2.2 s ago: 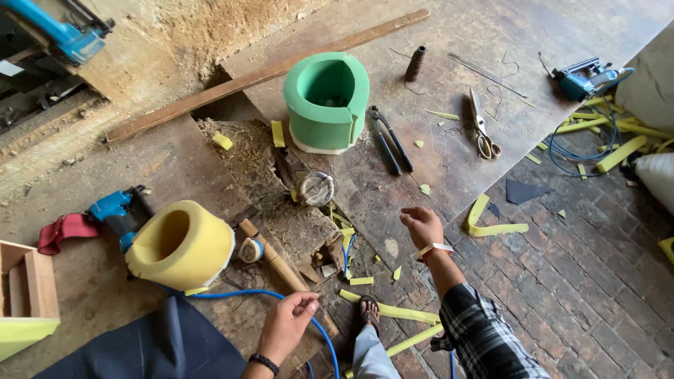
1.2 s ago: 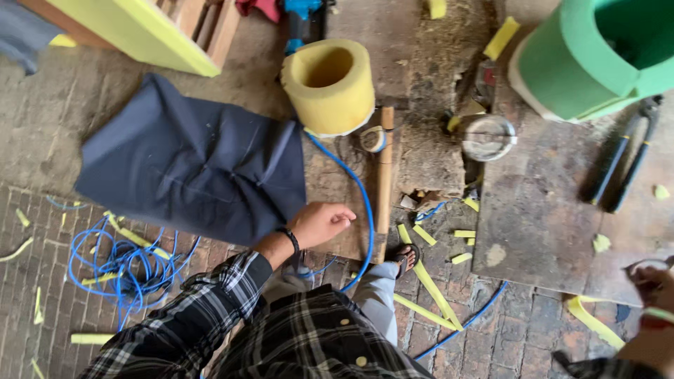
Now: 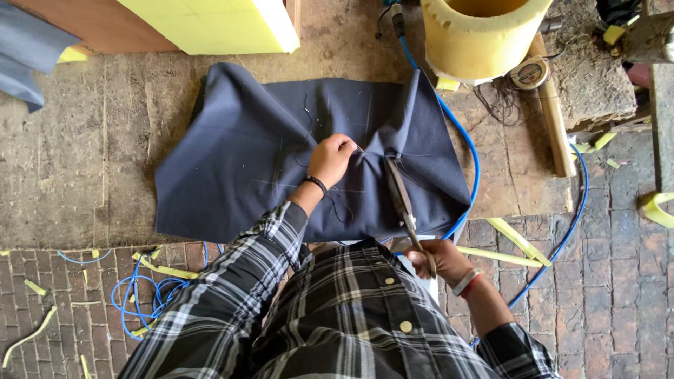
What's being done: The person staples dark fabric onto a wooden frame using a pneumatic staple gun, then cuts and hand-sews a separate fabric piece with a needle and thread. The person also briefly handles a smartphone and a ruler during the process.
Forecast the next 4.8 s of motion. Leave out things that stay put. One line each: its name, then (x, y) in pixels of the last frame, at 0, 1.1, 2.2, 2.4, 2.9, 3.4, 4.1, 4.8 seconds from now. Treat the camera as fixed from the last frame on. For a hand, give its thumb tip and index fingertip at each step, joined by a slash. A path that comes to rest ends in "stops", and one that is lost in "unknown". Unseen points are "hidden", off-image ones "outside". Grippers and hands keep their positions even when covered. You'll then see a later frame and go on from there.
large metal scissors: (408, 219) (351, 203) (341, 213) (339, 218) (344, 221) (443, 156) (441, 144) (441, 144)
dark blue-grey fabric piece: (311, 158) (309, 160) (305, 160) (305, 162) (304, 164) (303, 163) (290, 158) (269, 158)
needle with dark thread: (339, 202) hidden hidden hidden hidden (257, 172) hidden hidden
left hand: (351, 143)/(352, 145) (328, 188)/(329, 190) (323, 212)/(327, 215) (320, 215)/(323, 219) (318, 219)/(320, 222) (302, 185)/(296, 162) (338, 182)/(338, 178) (320, 164)/(317, 167)
right hand: (409, 256)/(407, 257) (382, 215)/(353, 238) (379, 234)/(337, 254) (374, 236)/(335, 255) (377, 236)/(348, 255) (436, 186)/(450, 188) (348, 188)/(349, 175) (347, 165)/(353, 164)

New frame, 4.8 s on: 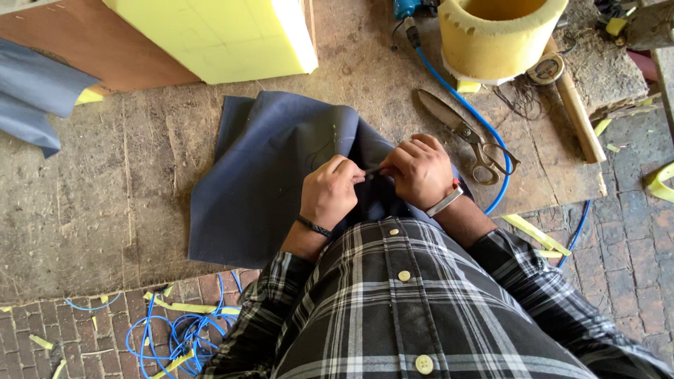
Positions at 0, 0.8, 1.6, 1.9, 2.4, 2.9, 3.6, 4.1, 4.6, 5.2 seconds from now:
dark blue-grey fabric piece: (300, 174) (320, 178) (339, 208) (378, 214) (551, 290) outside outside outside outside outside
black smartphone: hidden hidden (497, 341) (670, 353) outside outside outside outside hidden hidden
left hand: (358, 173)/(357, 175) (372, 173)/(368, 162) (410, 209)/(406, 202) (436, 232)/(433, 223) (648, 347)/(640, 331) outside outside outside outside outside
right hand: (383, 171)/(390, 169) (452, 249)/(449, 250) (532, 370)/(541, 364) outside/(628, 351) outside outside outside outside outside outside

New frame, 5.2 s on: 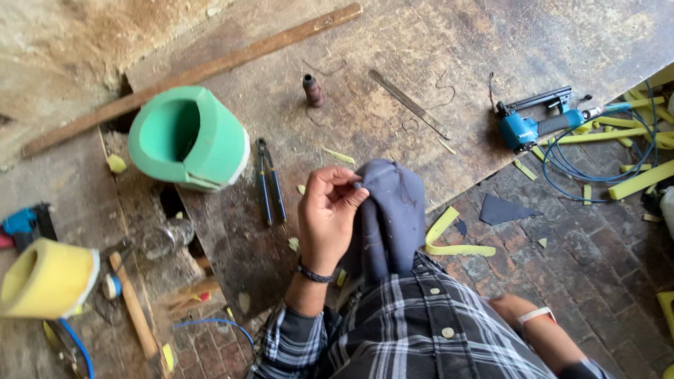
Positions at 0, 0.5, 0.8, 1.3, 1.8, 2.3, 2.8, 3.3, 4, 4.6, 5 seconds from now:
dark blue-grey fabric piece: (388, 216) (401, 159) (416, 127) (405, 117) (408, 119) (409, 123) (413, 121) (413, 122) (412, 125) (415, 129) (411, 132)
steel ruler: (410, 104) (410, 104) (410, 104) (413, 76) (390, 72) (401, 82) (401, 88) (409, 92) (407, 88) (368, 45) (380, 36)
left hand: (365, 189)/(349, 173) (377, 136)/(373, 129) (386, 110)/(381, 108) (377, 106)/(374, 102) (386, 102)/(386, 101) (395, 102)/(388, 98) (391, 103)/(384, 106) (399, 105)/(391, 107) (400, 106)/(393, 107) (391, 99)/(392, 99) (398, 101)/(395, 96)
right hand: (480, 311)/(481, 311) (451, 225)/(466, 227) (424, 124)/(429, 113) (446, 101)/(437, 94) (421, 106)/(422, 132) (432, 112)/(438, 137) (429, 117)/(437, 142) (430, 117)/(439, 143) (427, 109)/(435, 135) (402, 107)/(402, 109) (402, 116)/(412, 109)

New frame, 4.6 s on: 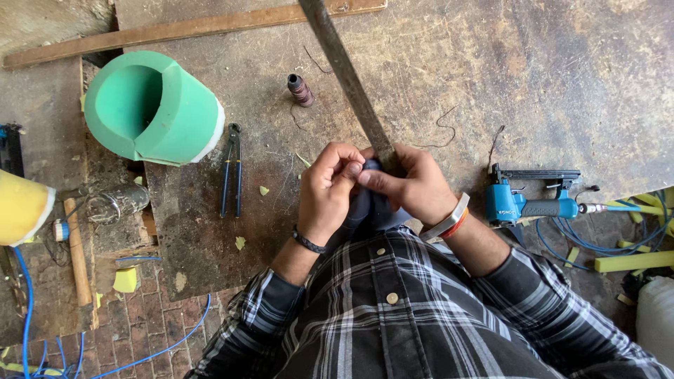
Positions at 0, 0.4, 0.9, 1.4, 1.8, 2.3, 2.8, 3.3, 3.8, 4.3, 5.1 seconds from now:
dark blue-grey fabric piece: (374, 202) (369, 203) (365, 204) (364, 206) (365, 206) (365, 208) (366, 209) (368, 205) (365, 207) (362, 212) (365, 206)
steel ruler: (350, 89) (368, 81) (357, 86) (365, 87) (370, 89) (356, 91) (358, 92) (372, 86) (374, 90) (348, 100) (386, 89)
left hand: (357, 161)/(358, 162) (363, 167)/(363, 158) (348, 168)/(348, 170) (360, 175)/(358, 173) (354, 165)/(352, 169) (357, 170)/(360, 176) (355, 168)/(354, 172) (358, 174)/(356, 162) (354, 174)/(347, 168) (348, 176)/(344, 168) (352, 178)/(350, 178)
right hand: (367, 173)/(371, 171) (366, 180)/(382, 173) (370, 177)/(373, 174) (367, 178)/(370, 175) (366, 177)/(367, 173) (369, 183)/(369, 180) (365, 184)/(368, 179) (371, 175)/(370, 173) (369, 178)/(367, 175) (361, 184)/(362, 182) (369, 173)/(373, 162)

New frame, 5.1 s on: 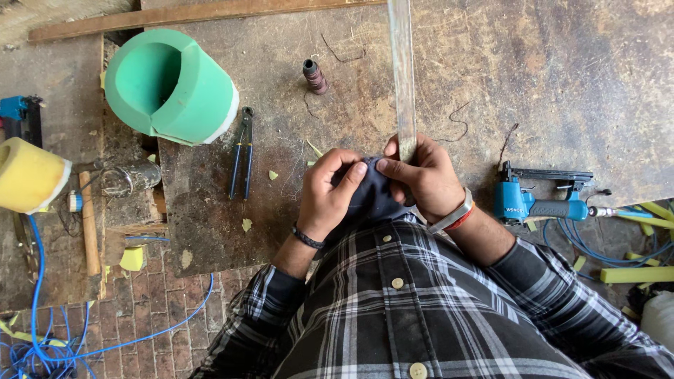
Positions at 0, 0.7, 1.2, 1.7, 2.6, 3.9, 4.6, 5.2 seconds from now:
dark blue-grey fabric piece: (374, 195) (379, 192) (382, 196) (391, 198) (365, 189) (350, 115) (356, 161) (338, 56)
steel ruler: (403, 76) (392, 80) (389, 82) (418, 70) (474, 42) (405, 90) stops
needle with dark thread: hidden hidden hidden hidden (424, 139) hidden hidden (373, 158)
left hand: (363, 165)/(360, 166) (376, 169)/(370, 165) (383, 170)/(378, 167) (398, 176)/(388, 165) (352, 167)/(353, 159) (292, 95)/(298, 86) (319, 192)/(317, 182) (173, 84)/(173, 73)
right hand: (381, 162)/(384, 151) (388, 164)/(389, 165) (389, 164)/(384, 167) (404, 151)/(400, 161) (452, 97)/(452, 104) (410, 104)/(397, 79) (475, 149)/(480, 129) outside

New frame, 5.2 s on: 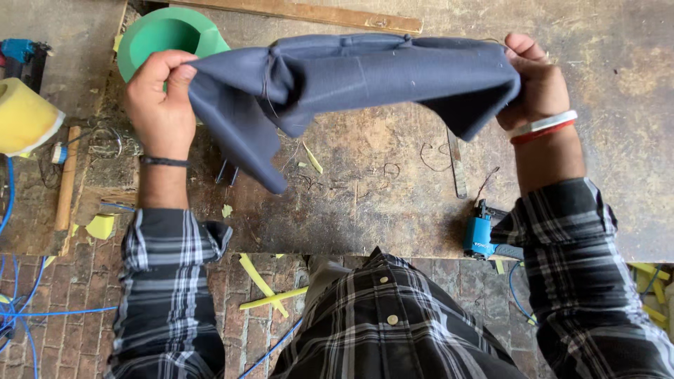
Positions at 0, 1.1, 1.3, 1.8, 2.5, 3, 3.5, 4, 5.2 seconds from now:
dark blue-grey fabric piece: (348, 79) (345, 120) (328, 111) (278, 152) (274, 165) (266, 164) (257, 165) (256, 158) (279, 179)
needle with dark thread: (363, 175) (363, 175) (363, 175) (363, 175) (363, 175) (363, 175) (366, 170) (360, 171) (348, 173)
left hand: (191, 71)/(193, 62) (287, 163)/(280, 155) (215, 133)/(212, 121) (254, 217)/(256, 213) (275, 199)/(272, 192) (287, 173)/(283, 165) (264, 161)/(269, 164) (271, 162)/(269, 157) (312, 198)/(311, 190)
right hand: (510, 55)/(511, 46) (426, 113)/(426, 86) (415, 79)/(413, 56) (407, 120)/(399, 109) (336, 195)/(345, 194) (348, 187)/(345, 178) (343, 175)/(343, 174) (328, 180)/(328, 179) (332, 197)/(327, 190)

